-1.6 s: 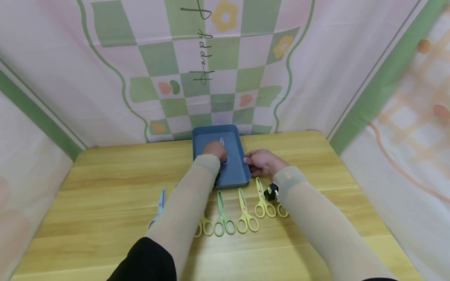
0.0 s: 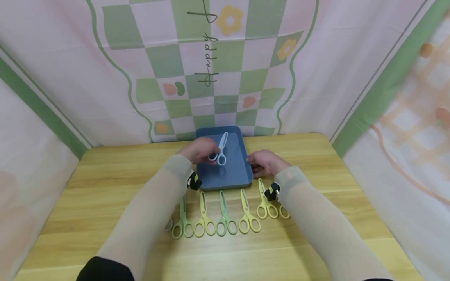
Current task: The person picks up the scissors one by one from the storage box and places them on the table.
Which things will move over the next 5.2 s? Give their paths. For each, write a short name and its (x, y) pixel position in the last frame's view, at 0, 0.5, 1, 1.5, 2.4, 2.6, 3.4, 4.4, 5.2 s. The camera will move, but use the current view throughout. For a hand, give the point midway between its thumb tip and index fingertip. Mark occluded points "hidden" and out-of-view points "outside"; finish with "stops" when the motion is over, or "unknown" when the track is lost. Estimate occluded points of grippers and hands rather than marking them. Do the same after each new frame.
light blue scissors: (220, 151) (195, 156) (149, 179) (136, 198) (142, 211) (144, 212) (145, 214) (146, 214) hidden
left hand: (228, 153) (204, 158) (159, 181) (143, 202) (148, 213) (148, 214) (150, 217) (151, 213) unknown

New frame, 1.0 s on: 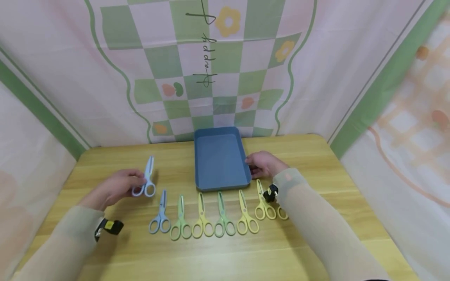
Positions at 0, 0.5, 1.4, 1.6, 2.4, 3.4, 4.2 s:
light blue scissors: (147, 180) (134, 198) (140, 212) (141, 212) (143, 214) (144, 214) hidden
left hand: (157, 181) (141, 202) (146, 214) (146, 215) (148, 218) (149, 214) unknown

